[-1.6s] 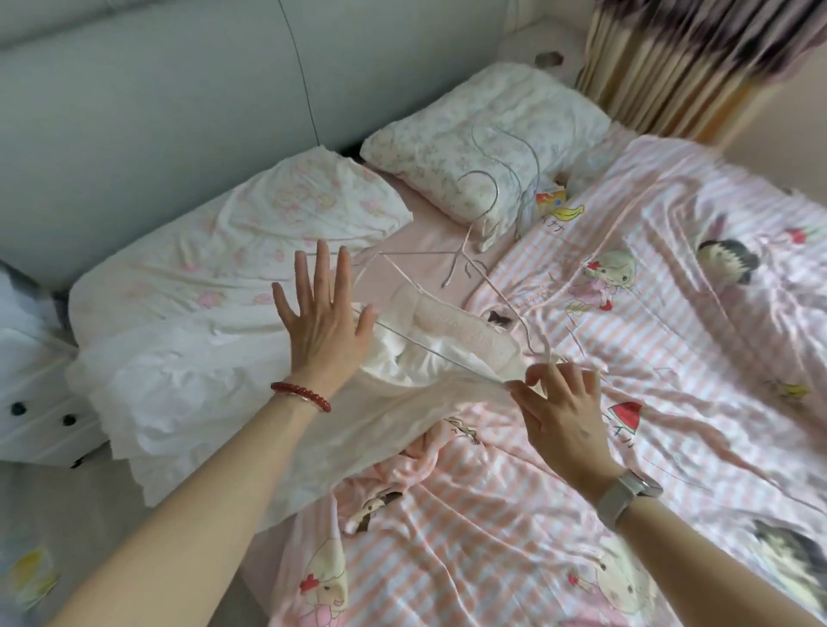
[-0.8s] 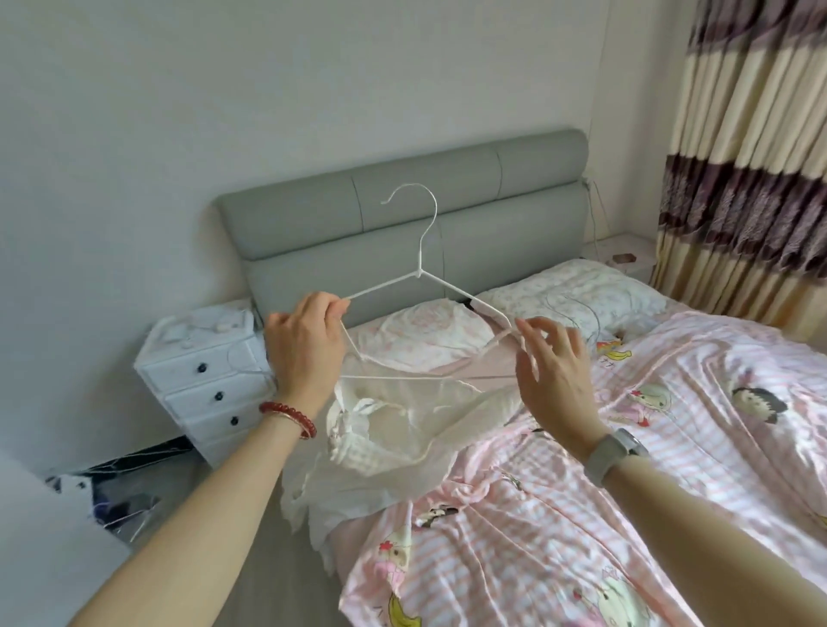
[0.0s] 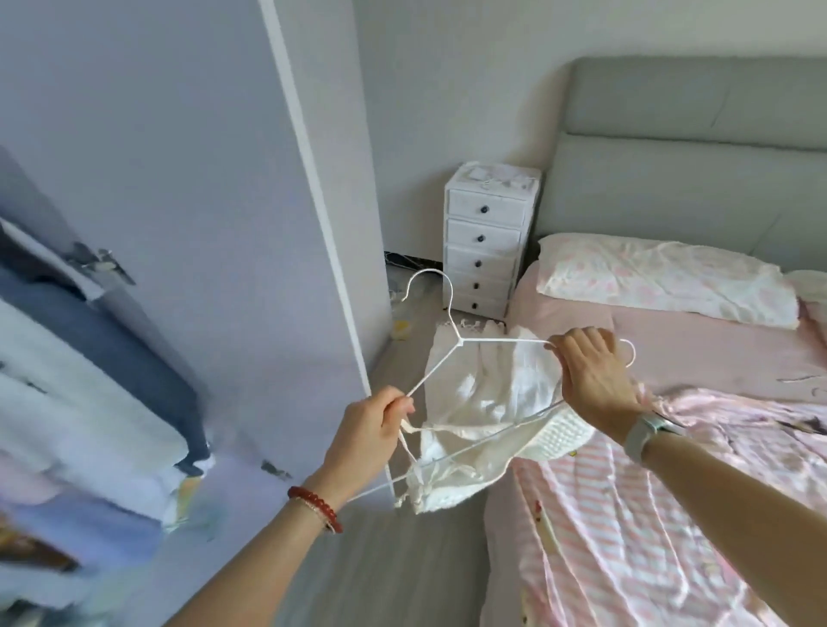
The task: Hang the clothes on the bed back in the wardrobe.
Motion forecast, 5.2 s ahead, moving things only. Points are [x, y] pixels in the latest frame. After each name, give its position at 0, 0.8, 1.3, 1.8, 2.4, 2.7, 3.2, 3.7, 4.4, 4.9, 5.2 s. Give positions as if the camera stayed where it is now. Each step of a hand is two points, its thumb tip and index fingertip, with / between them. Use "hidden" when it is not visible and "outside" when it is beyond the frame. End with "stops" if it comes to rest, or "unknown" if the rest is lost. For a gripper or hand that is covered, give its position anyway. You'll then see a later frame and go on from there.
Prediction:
white dress on wire hanger: [485, 414] outside outside outside outside outside outside outside outside outside outside
left hand: [403, 398]/[410, 411] outside unknown
right hand: [566, 353]/[557, 345] [52, 405]/[66, 390] outside unknown

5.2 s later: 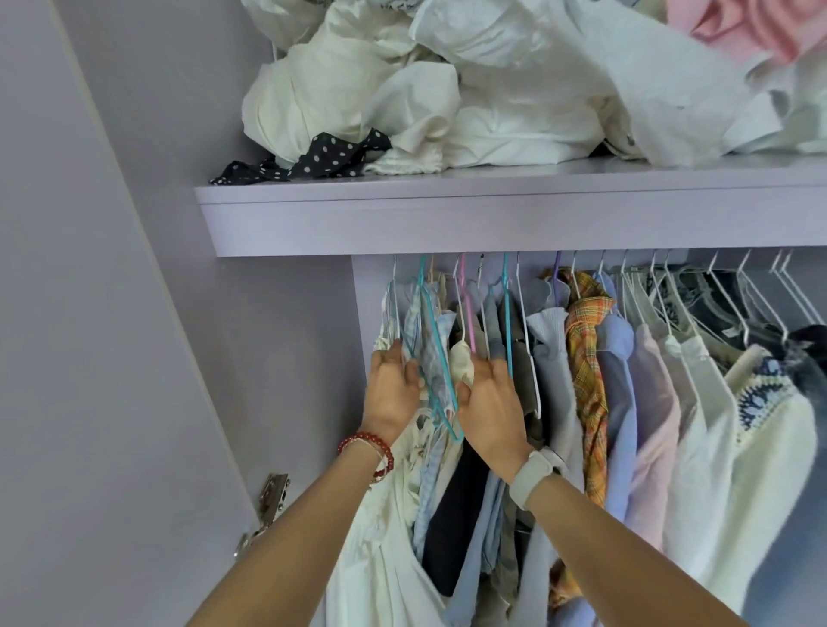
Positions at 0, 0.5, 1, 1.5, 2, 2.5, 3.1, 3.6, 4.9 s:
white dress on wire hanger: [381, 517] [356, 500] [351, 502] [369, 526] [363, 535] [364, 535] [375, 582] [372, 575] [367, 531]
light blue garment on teal hanger: [434, 388] [383, 413] [384, 403] [393, 429] [384, 437] [386, 451] [377, 453] [382, 445] [387, 438]
black garment on pink hanger: [455, 517] [455, 517] [455, 517] [440, 471] [439, 462] [441, 452] [433, 472] [438, 445] [454, 445]
left hand: [406, 355]/[395, 335] [323, 358]/[336, 377] [357, 356]/[360, 343] [399, 347]/[378, 336] [380, 356]/[370, 338] [382, 356]/[380, 323] [368, 366]/[371, 344] [370, 368]/[378, 348] [396, 357]/[376, 335]
right hand: [461, 377]/[468, 348] [388, 376]/[394, 367] [401, 375]/[393, 350] [433, 364]/[429, 371] [436, 348]/[428, 353] [444, 352]/[433, 360] [434, 361]/[421, 363] [449, 339]/[429, 339] [469, 363]/[451, 360]

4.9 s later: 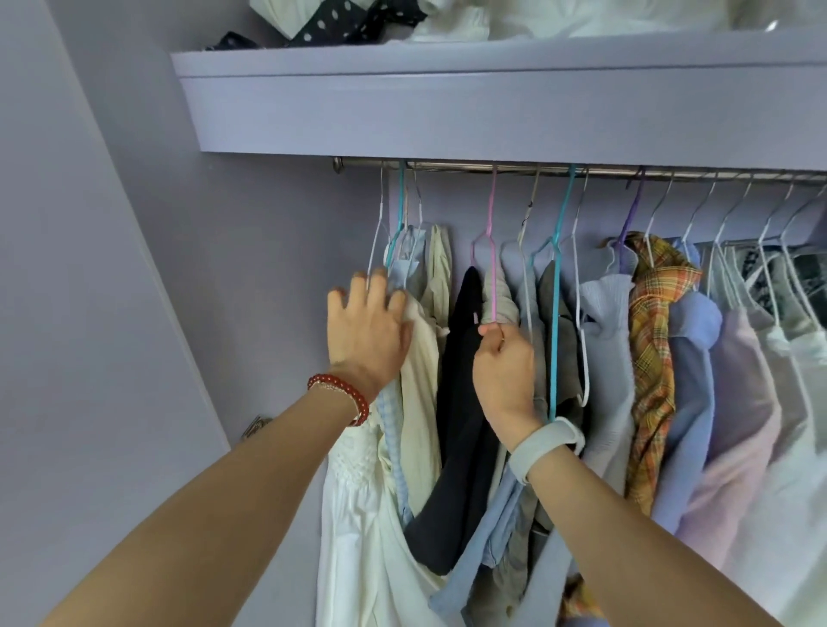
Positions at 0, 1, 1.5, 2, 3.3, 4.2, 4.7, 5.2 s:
white dress on wire hanger: [355, 498] [357, 427] stops
light blue garment on teal hanger: [392, 401] [395, 351] stops
black garment on pink hanger: [463, 420] [445, 423] [460, 382] [486, 446] [480, 390] [507, 411] stops
bunch of shirts with orange plaid tie: [665, 394] [665, 394] [649, 429] [679, 448] [700, 472] [716, 453] [753, 480] [736, 473]
left hand: [412, 310]/[393, 283] [395, 320]/[397, 293] [520, 359]/[507, 302] [536, 361]/[537, 306] [529, 333]/[500, 297] [649, 334]/[618, 301] [726, 356]/[709, 304] [770, 355]/[682, 307]
right hand: [498, 329]/[477, 323] [517, 371]/[501, 338] [602, 375]/[611, 355] [642, 384]/[642, 350] [684, 339]/[707, 331] outside outside/[807, 348] outside

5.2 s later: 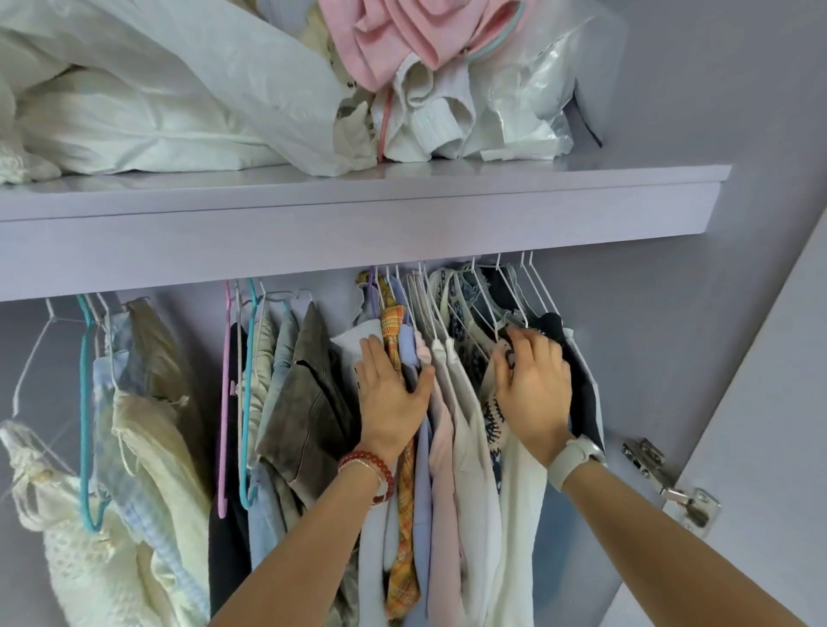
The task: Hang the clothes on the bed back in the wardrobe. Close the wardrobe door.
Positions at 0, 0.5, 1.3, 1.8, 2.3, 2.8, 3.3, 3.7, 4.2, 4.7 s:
bunch of shirts with orange plaid tie: [413, 465] [435, 454] [430, 455] [434, 483] outside outside outside hidden hidden hidden
cream cardigan with blue pattern: [514, 459] [529, 443] [529, 441] [535, 485] [535, 485] [535, 485] hidden hidden hidden hidden
plain wardrobe door: [762, 452] [762, 452] [762, 452] [762, 452] [762, 452] hidden hidden outside [762, 20] [762, 20]
left hand: [428, 364]/[376, 338] [443, 360]/[392, 330] [444, 358]/[415, 322] [485, 379]/[466, 336] unknown
right hand: [498, 355]/[509, 336] [541, 340]/[536, 341] [544, 346]/[550, 324] [632, 412]/[629, 370] unknown

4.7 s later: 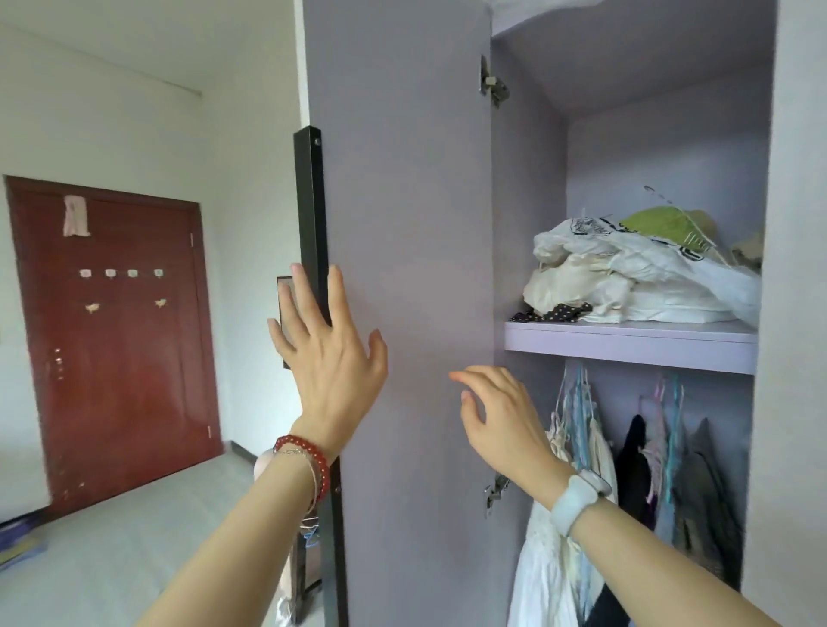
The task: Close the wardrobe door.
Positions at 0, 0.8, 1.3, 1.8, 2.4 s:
wardrobe door with long black handle: [401, 310] [537, 357] [571, 296] [566, 287] [569, 283]
left hand: [366, 335]/[332, 276] [598, 367]/[619, 327] [723, 365]/[738, 317] [721, 358]/[731, 308] [735, 346]/[744, 295]
right hand: [468, 394]/[454, 379] [659, 430]/[647, 384] [710, 444]/[732, 382] [723, 418]/[737, 362] [737, 420]/[737, 361]

